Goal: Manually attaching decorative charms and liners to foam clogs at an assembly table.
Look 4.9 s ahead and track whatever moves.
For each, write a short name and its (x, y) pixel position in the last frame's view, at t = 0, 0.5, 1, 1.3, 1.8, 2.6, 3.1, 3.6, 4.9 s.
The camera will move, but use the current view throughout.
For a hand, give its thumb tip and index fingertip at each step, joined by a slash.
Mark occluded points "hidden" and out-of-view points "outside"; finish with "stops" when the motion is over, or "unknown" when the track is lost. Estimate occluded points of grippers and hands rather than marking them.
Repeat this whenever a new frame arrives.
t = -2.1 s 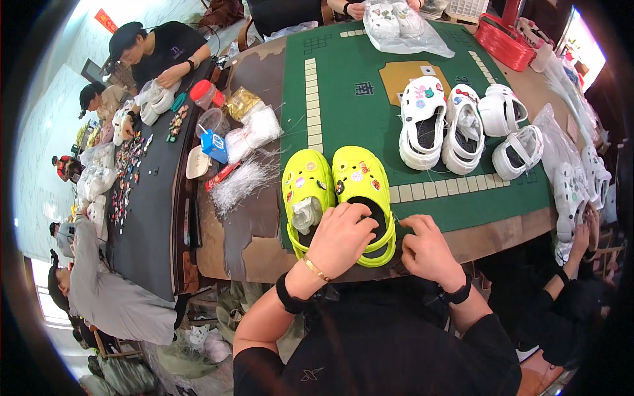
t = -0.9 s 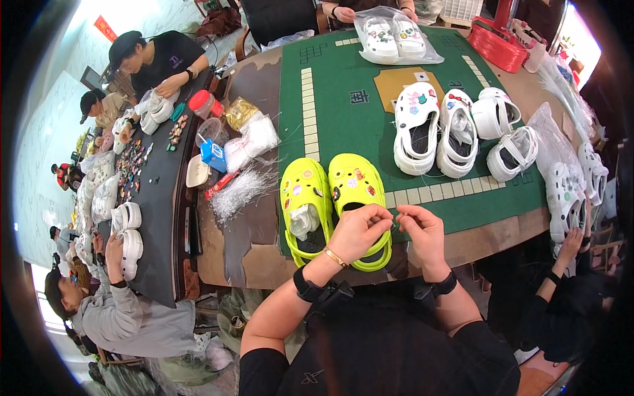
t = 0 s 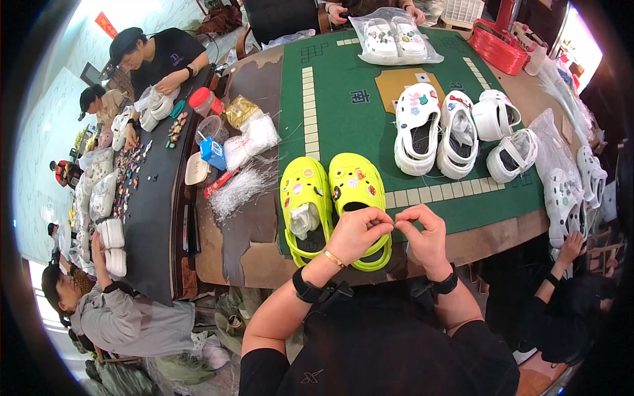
lime green clog with plastic stuffing: (306, 207) (306, 207) (306, 207) (306, 207) (306, 207) (306, 207) (306, 207) (304, 213) (433, 92)
lime green clog with black insole: (359, 202) (359, 202) (359, 202) (359, 202) (359, 202) (359, 202) (359, 202) (360, 203) (477, 97)
left hand: (390, 226)/(388, 222) (391, 229)/(390, 225) (391, 227)/(389, 224) (390, 229)/(389, 226) (391, 231)/(390, 224) (327, 216)/(325, 204) (273, 240)/(271, 234) (278, 244)/(277, 240) (262, 203)/(258, 201)
right hand: (399, 224)/(401, 218) (398, 229)/(401, 222) (401, 227)/(399, 222) (400, 228)/(402, 223) (403, 228)/(406, 223) (407, 222)/(408, 208) (367, 254)/(363, 233) (343, 263)/(336, 249) (482, 137)/(480, 109)

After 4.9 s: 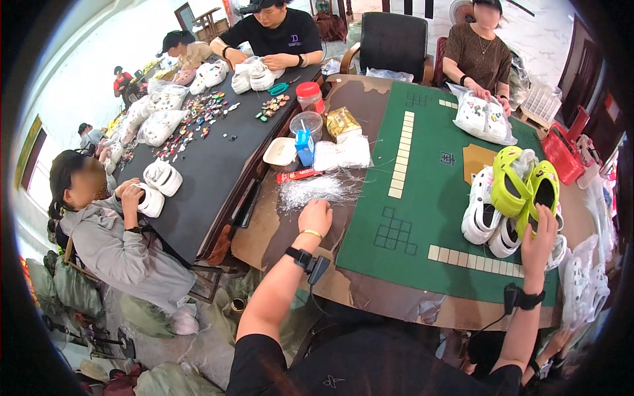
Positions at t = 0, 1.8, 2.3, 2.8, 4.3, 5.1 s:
thin clear plastic tag fastener: hidden (424, 254) (424, 258) (424, 258) (418, 261) (408, 263)
left hand: (330, 211)/(327, 208) (352, 244)/(340, 247) (346, 233)/(338, 222) (350, 194)/(358, 174) (383, 247)/(377, 216) (258, 232)/(257, 210)
right hand: (534, 229)/(541, 206) (429, 260)/(427, 261) (429, 263)/(428, 264) (428, 263)/(426, 264) (422, 265)/(421, 267) (416, 265)/(413, 268)

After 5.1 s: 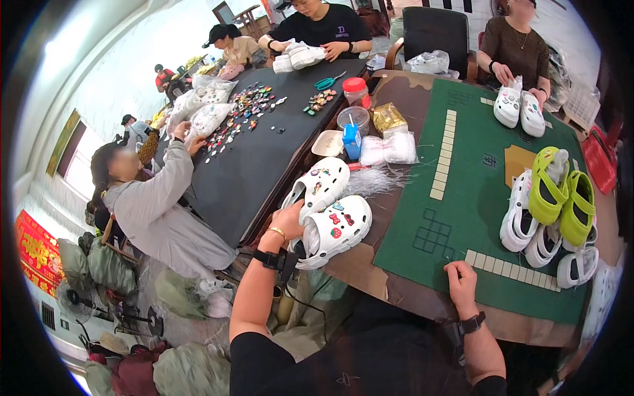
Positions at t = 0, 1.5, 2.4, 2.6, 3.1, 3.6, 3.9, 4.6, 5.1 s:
white clog with flower charm and black insole: (317, 190) (437, 229) stops
white clog with red bow charm and stuffing: (333, 232) (464, 268) (478, 248) (481, 245) (479, 246) stops
thin clear plastic tag fastener: (446, 263) hidden (493, 291) (492, 291) (483, 294) (481, 278) (484, 274) (490, 265) (495, 258)
left hand: (302, 222)/(303, 201) (416, 271)/(412, 262) (460, 281)/(464, 272) (467, 289)/(486, 269) (485, 276)/(483, 263) (483, 263)/(485, 255) (484, 267)/(481, 265) (498, 259)/(500, 257) (489, 258)/(492, 252)
right hand: (452, 267)/(450, 270) (462, 295)/(477, 290) (496, 293)/(493, 295) (495, 295)/(493, 294) (485, 299)/(484, 298) (481, 281)/(484, 281) (488, 281)/(489, 283) (511, 268)/(517, 259) (494, 268)/(498, 261)

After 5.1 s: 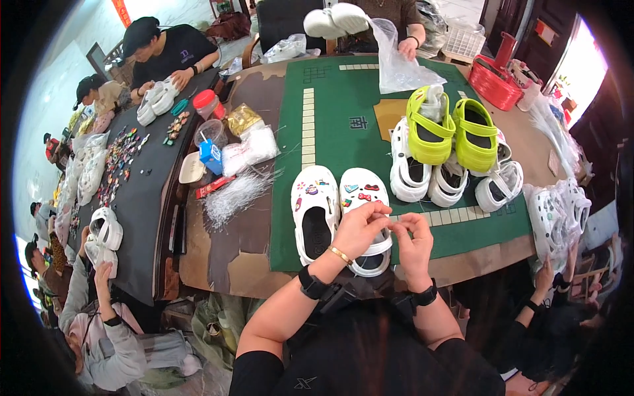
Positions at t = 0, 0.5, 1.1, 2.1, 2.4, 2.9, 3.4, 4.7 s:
left hand: (385, 221)/(387, 213) (385, 222)/(387, 220) (384, 225)/(387, 220) (393, 230)/(394, 227) (391, 229)/(392, 226) (394, 227)/(392, 227) (310, 214)/(305, 201) (192, 236)/(185, 234)
right hand: (396, 227)/(397, 219) (396, 227)/(395, 221) (394, 230)/(403, 212) (404, 233)/(408, 210) (401, 229)/(405, 206) (400, 225)/(405, 206) (401, 232)/(405, 215) (388, 229)/(395, 207)

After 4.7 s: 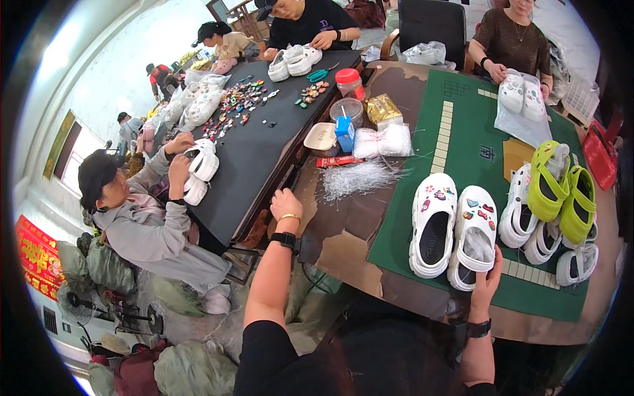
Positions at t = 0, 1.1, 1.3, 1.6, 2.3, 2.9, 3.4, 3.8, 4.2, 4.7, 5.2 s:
smartphone: (291, 180) (293, 184) (295, 183) (294, 183) (294, 199) stops
left hand: (296, 198)/(290, 193) (302, 194)/(284, 193) (303, 193)/(283, 190) (302, 195)/(281, 192) (293, 215)/(286, 232) (291, 217)/(285, 232) (284, 212)/(282, 222) (298, 221)/(281, 210) (289, 212)/(276, 209) (284, 214)/(287, 204) (280, 214)/(283, 203)

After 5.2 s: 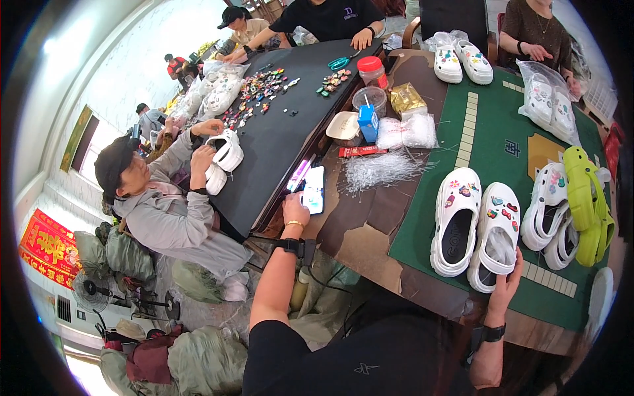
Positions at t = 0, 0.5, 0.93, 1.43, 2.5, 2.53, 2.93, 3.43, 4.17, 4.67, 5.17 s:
left hand: (300, 204)/(303, 192) (306, 204)/(309, 189) (327, 207)/(304, 191) (311, 204)/(300, 192) (310, 201)/(301, 191) stops

